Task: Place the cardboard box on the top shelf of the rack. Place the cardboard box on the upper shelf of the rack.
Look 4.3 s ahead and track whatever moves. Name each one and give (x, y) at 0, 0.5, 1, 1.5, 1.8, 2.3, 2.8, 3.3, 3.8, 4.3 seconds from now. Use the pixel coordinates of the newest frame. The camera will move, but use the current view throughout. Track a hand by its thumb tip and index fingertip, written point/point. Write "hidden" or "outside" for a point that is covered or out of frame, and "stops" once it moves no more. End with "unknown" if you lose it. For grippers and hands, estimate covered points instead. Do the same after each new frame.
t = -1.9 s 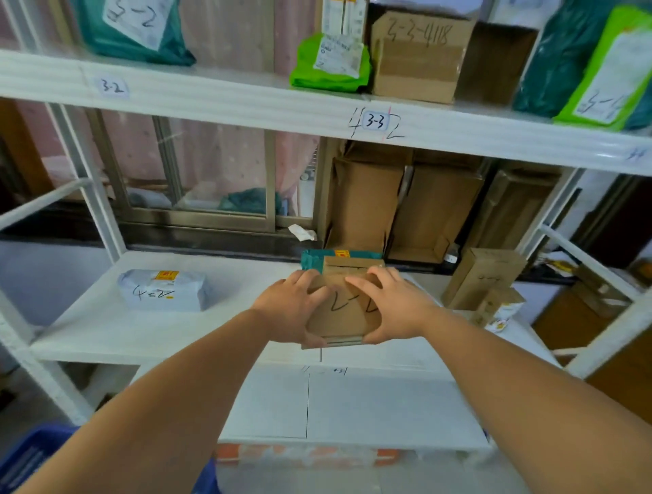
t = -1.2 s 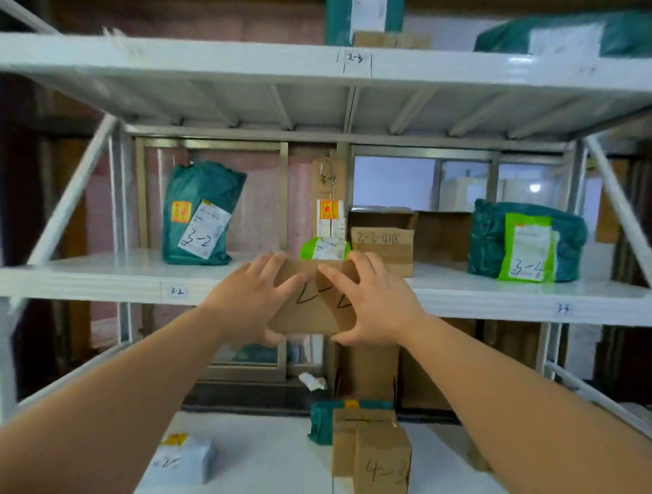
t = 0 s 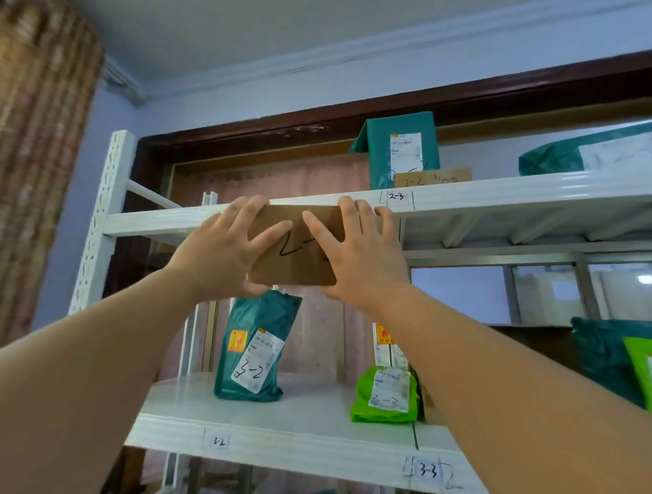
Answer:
cardboard box marked 2-2: (295, 245) (274, 220) (231, 188) (231, 168) (237, 169) (238, 177) (239, 183) (239, 183) hidden hidden
left hand: (265, 292)/(280, 221) (251, 261)/(266, 203) (203, 228)/(212, 170) (211, 200)/(198, 161) (231, 196)/(228, 179) (224, 190)/(222, 195) (209, 198)/(211, 215) (203, 256)/(203, 249) (108, 488)/(86, 489) outside
right hand: (316, 278)/(310, 206) (301, 252)/(296, 196) (250, 225)/(236, 181) (235, 205)/(216, 157) (230, 205)/(231, 180) (226, 192)/(238, 187) (230, 196)/(234, 205) (203, 256)/(204, 248) (156, 438)/(143, 432) outside

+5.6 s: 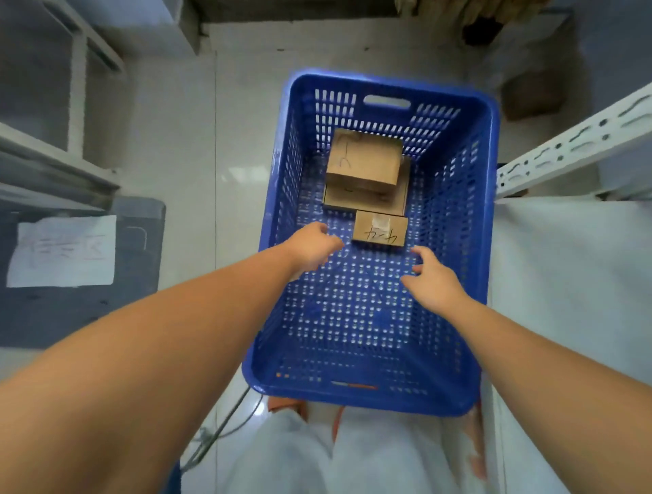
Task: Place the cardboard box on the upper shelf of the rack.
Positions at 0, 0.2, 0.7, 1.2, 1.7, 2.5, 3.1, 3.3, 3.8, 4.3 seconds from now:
tall cardboard box marked 3-2: (364, 161) (364, 161) (364, 161) (366, 157) (364, 231) (470, 208) hidden hidden hidden hidden
left hand: (339, 240)/(324, 226) (337, 228)/(335, 221) (323, 215)/(309, 193) (340, 178)/(333, 168) (358, 210)/(347, 194) (546, 138)/(406, 100) unknown
right hand: (405, 275)/(413, 246) (391, 248)/(400, 224) (378, 211)/(402, 190) (381, 186)/(408, 166) (378, 235)/(382, 252) (515, 178)/(491, 212) unknown

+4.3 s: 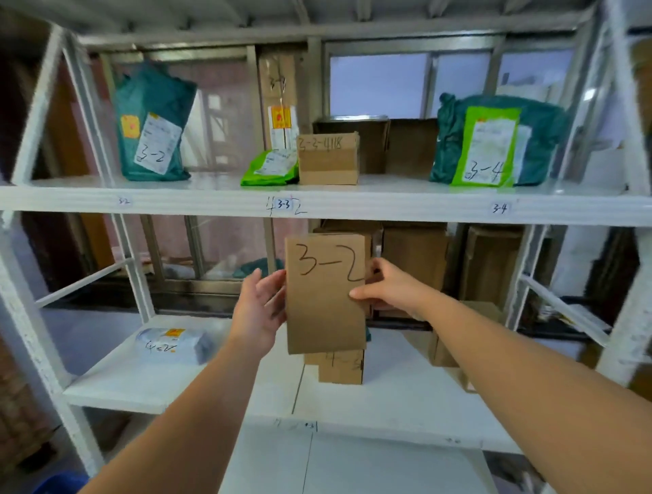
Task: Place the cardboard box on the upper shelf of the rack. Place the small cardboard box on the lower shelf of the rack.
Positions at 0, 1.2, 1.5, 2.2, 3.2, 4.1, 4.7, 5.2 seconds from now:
tall cardboard box marked 3-2: (326, 292) (168, 142) (154, 141) (139, 140) (130, 137) stops
left hand: (262, 270)/(288, 272) (150, 162)/(136, 119) (141, 163)/(126, 131) (132, 170)/(124, 160) (87, 184)/(95, 186) outside outside outside
right hand: (349, 294)/(359, 275) (185, 159)/(208, 133) (171, 161)/(189, 134) (157, 162)/(176, 144) (87, 171)/(85, 172) (31, 444)/(31, 446) outside outside

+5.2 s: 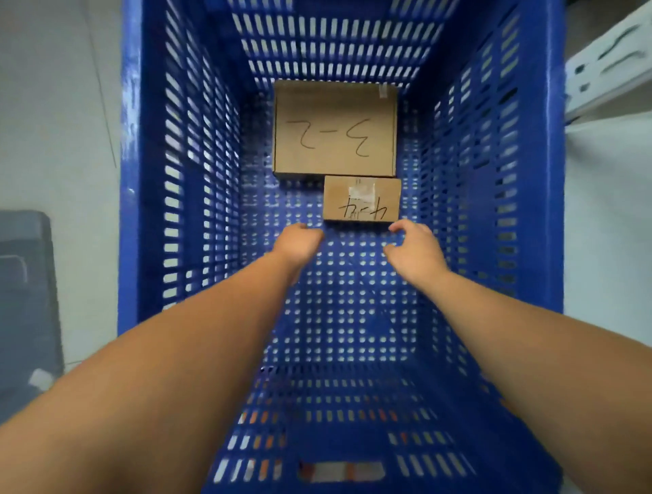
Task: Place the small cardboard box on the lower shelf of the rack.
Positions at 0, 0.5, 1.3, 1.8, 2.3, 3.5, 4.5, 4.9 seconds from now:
small taped cardboard box marked 4-4: (362, 199) (360, 204) (380, 289) hidden hidden hidden hidden hidden
left hand: (316, 238)/(318, 238) (344, 210)/(329, 202) (321, 265)/(329, 266) unknown
right hand: (387, 244)/(390, 227) (374, 230)/(375, 233) (416, 232)/(440, 249) unknown

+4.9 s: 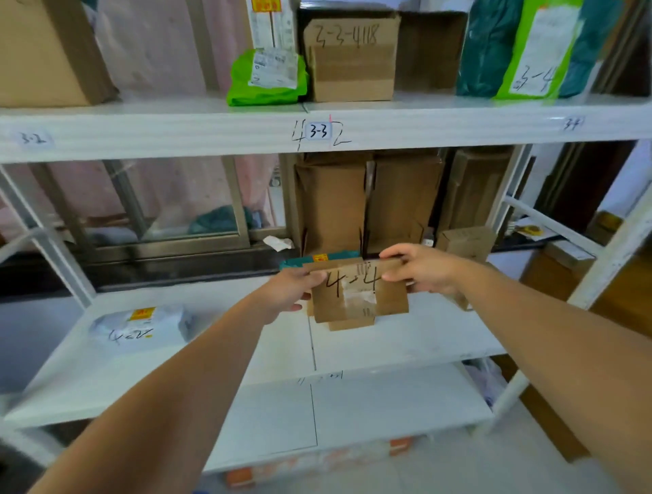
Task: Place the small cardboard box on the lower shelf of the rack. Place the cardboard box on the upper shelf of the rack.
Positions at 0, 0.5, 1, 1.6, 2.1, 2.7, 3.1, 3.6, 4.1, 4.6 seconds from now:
small taped cardboard box marked 4-4: (359, 290) (321, 300) (289, 297) (387, 293) (487, 303) (497, 301) (484, 294) (481, 292) hidden hidden
left hand: (326, 269)/(325, 272) (281, 284)/(279, 289) (253, 289)/(254, 291) (357, 284)/(355, 282) (461, 296)/(463, 296) (491, 305)/(476, 304) (483, 295)/(463, 294) (449, 308)/(447, 308) (284, 368)/(281, 364) outside
right hand: (382, 280)/(376, 260) (338, 290)/(332, 273) (310, 294)/(298, 282) (404, 299)/(390, 283) (512, 298)/(492, 286) (514, 302)/(510, 300) (501, 297)/(496, 294) (475, 291)/(474, 291) (327, 334)/(325, 335) (158, 440)/(154, 438)

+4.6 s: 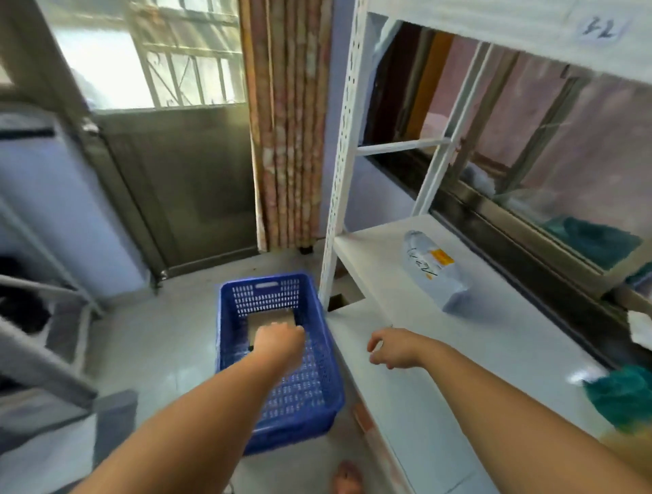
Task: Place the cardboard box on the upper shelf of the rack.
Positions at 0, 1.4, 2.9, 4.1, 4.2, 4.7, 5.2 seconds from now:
flat cardboard box marked 3-2: (270, 321) (270, 321) (276, 338) (302, 256) (319, 264) (438, 289) (629, 408)
left hand: (290, 344)/(292, 339) (249, 331)/(255, 340) (253, 322)/(252, 326) (280, 241)/(283, 213) (297, 249)/(308, 218) (406, 265)/(425, 234) (566, 366)/(593, 323)
right hand: (370, 357)/(368, 350) (284, 337)/(289, 332) (292, 333)/(297, 340) (294, 246)/(305, 222) (312, 251)/(325, 221) (486, 317)/(501, 270) outside

